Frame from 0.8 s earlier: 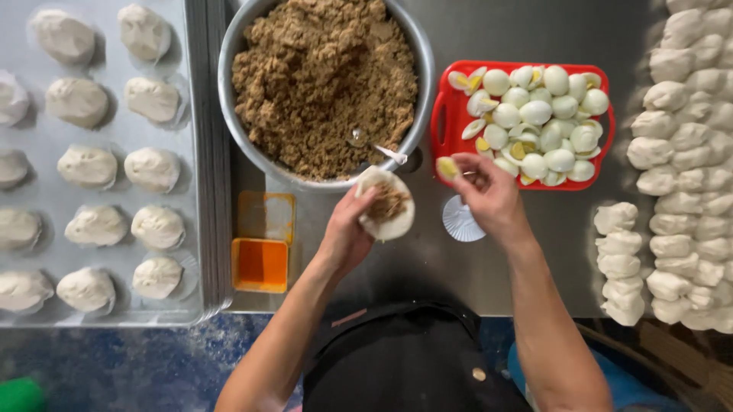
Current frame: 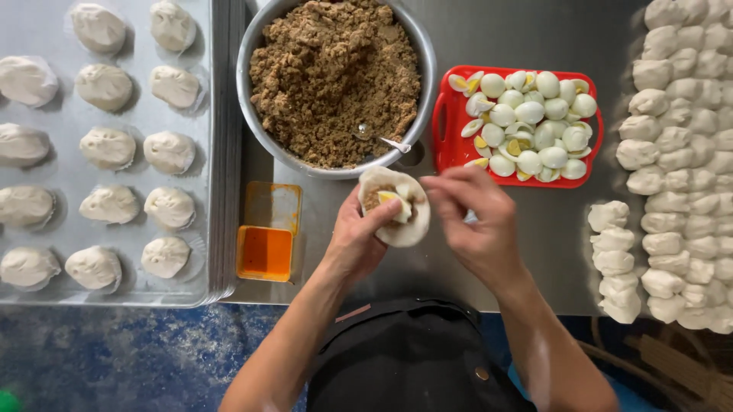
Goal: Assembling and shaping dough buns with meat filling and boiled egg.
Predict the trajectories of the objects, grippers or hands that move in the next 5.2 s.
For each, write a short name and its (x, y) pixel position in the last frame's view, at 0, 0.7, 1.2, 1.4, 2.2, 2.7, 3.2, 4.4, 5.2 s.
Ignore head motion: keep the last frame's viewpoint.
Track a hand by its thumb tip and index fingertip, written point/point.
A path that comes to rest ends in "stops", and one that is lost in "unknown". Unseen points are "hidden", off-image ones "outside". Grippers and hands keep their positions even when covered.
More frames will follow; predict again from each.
white dough bun with meat filling: (395, 207) (425, 221) (436, 225) (437, 215) (427, 205) (431, 212) (429, 236) (427, 219) (487, 218)
boiled egg wedge: (394, 204) (428, 221) hidden hidden hidden hidden hidden hidden hidden
left hand: (396, 201)/(398, 179) (436, 224)/(440, 196) (441, 229)/(454, 203) (437, 230)/(441, 180) (401, 216)/(409, 175) (400, 208)/(424, 183) (404, 237)/(434, 200) (415, 210)/(431, 186) (424, 183)/(421, 173)
right hand: (425, 201)/(421, 187) (457, 225)/(467, 210) (452, 236)/(457, 209) (444, 236)/(445, 202) (434, 219)/(440, 206) (437, 225)/(442, 202) (453, 238)/(461, 214) (440, 228)/(443, 213) (483, 227)/(496, 205)

